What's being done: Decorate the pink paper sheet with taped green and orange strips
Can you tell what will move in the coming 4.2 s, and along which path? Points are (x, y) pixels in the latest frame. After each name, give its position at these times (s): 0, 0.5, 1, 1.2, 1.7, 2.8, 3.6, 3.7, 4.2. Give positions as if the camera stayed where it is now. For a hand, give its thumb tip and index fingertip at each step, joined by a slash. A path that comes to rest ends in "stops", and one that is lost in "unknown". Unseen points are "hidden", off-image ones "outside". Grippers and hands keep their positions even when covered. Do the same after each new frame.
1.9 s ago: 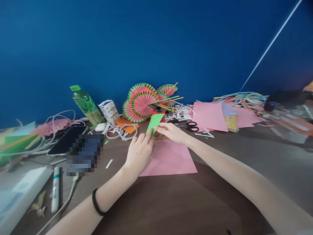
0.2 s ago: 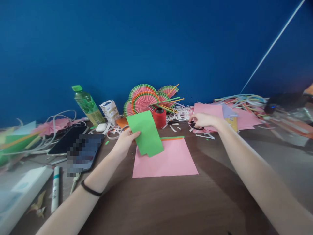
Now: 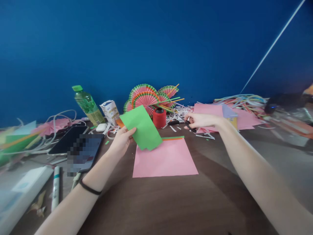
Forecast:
green paper sheet: (141, 129) (130, 119) (131, 118) (131, 118) (132, 119) (133, 120) (135, 120) (137, 121) (141, 123)
black-handled scissors: (186, 123) (171, 132) (166, 132) stops
left hand: (138, 129)/(138, 124) (125, 122)/(124, 117) (125, 122)/(124, 117) (126, 122)/(125, 116) (128, 122)/(125, 117) (128, 123)/(127, 118) (135, 125)/(133, 119) (136, 126)/(135, 121) (139, 128)/(139, 123)
right hand: (187, 129)/(185, 123) (176, 141)/(171, 136) (170, 140)/(165, 137) (168, 140)/(165, 137) (168, 140)/(165, 137) (171, 140)/(168, 137) (171, 141)/(169, 139) (170, 141)/(168, 139) (167, 141)/(167, 138)

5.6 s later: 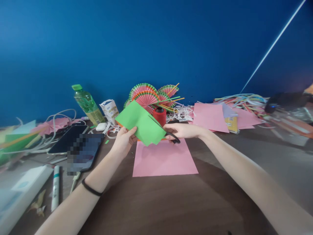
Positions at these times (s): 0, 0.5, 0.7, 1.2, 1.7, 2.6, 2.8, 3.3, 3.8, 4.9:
green paper sheet: (141, 123) (144, 126) (145, 127) (145, 127) (146, 127) (151, 132) (151, 133) (151, 132) (152, 134) (156, 138)
left hand: (139, 128)/(138, 123) (142, 130)/(142, 125) (143, 131)/(143, 126) (143, 131)/(143, 126) (143, 131)/(143, 126) (147, 134)/(147, 130) (148, 135)/(148, 130) (148, 135)/(149, 131) (149, 136)/(149, 132) (152, 139)/(151, 135)
right hand: (165, 139)/(166, 137) (163, 137)/(167, 137) (162, 137)/(167, 135) (161, 138)/(167, 135) (163, 139)/(167, 135) (162, 136)/(168, 134) (162, 136)/(168, 134) (161, 137)/(168, 134) (161, 140)/(167, 134) (161, 133)/(166, 133)

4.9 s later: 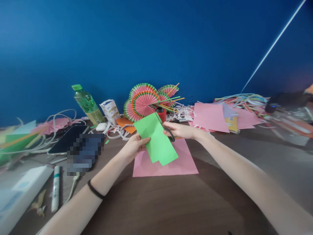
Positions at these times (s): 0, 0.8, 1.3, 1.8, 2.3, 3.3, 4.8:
green paper sheet: (156, 138) (155, 138) (155, 138) (142, 129) (123, 118) (133, 120) (128, 120)
black-handled scissors: (163, 127) (164, 128) (164, 128) (165, 127) (168, 136) (159, 140) (163, 140)
left hand: (152, 139)/(151, 135) (152, 139)/(151, 135) (152, 139)/(151, 135) (140, 131)/(139, 127) (123, 123)/(120, 117) (131, 123)/(131, 120) (129, 123)/(128, 119)
right hand: (161, 133)/(166, 133) (160, 137)/(166, 132) (161, 136)/(165, 132) (163, 126)/(161, 130) (167, 139)/(161, 139) (162, 146)/(158, 148) (166, 148)/(162, 149)

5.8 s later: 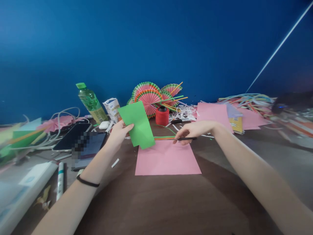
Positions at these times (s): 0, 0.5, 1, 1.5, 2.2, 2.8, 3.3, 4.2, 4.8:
green paper sheet: (137, 125) (138, 125) (143, 128) (144, 129) (136, 123) stops
black-handled scissors: (176, 139) (175, 142) (172, 146) (171, 147) (170, 147) (160, 142) (159, 141) stops
left hand: (136, 125)/(135, 120) (137, 125)/(136, 121) (141, 127)/(140, 123) (143, 128)/(142, 124) (135, 124)/(134, 120) stops
right hand: (182, 146)/(175, 144) (181, 150)/(173, 147) (180, 154)/(170, 150) (179, 155)/(169, 151) (175, 154)/(169, 153) (162, 151)/(160, 151) (161, 149)/(161, 150) (160, 149)/(161, 150) (159, 147)/(161, 149)

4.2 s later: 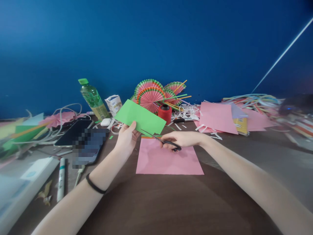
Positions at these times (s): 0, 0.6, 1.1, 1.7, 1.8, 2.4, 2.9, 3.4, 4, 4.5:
green paper sheet: (140, 119) (140, 119) (140, 119) (139, 119) (139, 119) (139, 119) (139, 119) (132, 114) (137, 110) (142, 114)
black-handled scissors: (160, 140) (160, 139) (160, 139) (160, 138) (160, 138) (160, 138) (160, 138) (164, 134) (155, 131) (156, 132)
left hand: (136, 122)/(135, 118) (135, 122)/(135, 120) (135, 122)/(134, 119) (135, 121)/(134, 118) (135, 122)/(134, 118) (134, 122)/(133, 118) (134, 122)/(133, 118) (130, 119)/(128, 117) (133, 120)/(130, 117) (139, 122)/(138, 120)
right hand: (162, 148)/(163, 149) (162, 146)/(163, 148) (161, 146)/(163, 149) (162, 145)/(164, 147) (162, 145)/(164, 147) (163, 146)/(165, 147) (163, 146)/(166, 147) (164, 141)/(166, 143) (154, 142)/(153, 140) (153, 142)/(153, 139)

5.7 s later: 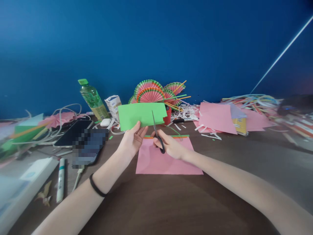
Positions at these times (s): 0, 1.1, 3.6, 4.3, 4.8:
green paper sheet: (142, 116) (142, 116) (128, 125) stops
black-handled scissors: (156, 132) (156, 131) hidden (209, 124) (209, 124)
long green paper strip: (173, 130) (173, 130) (173, 130) (183, 128) (177, 121)
pink paper sheet with green and orange strips: (168, 156) (168, 156) (168, 156) (175, 165) (174, 166)
left hand: (140, 123)/(138, 121) (140, 124)/(138, 123) (159, 145)/(164, 134) (164, 158)/(166, 145) (163, 159)/(162, 143)

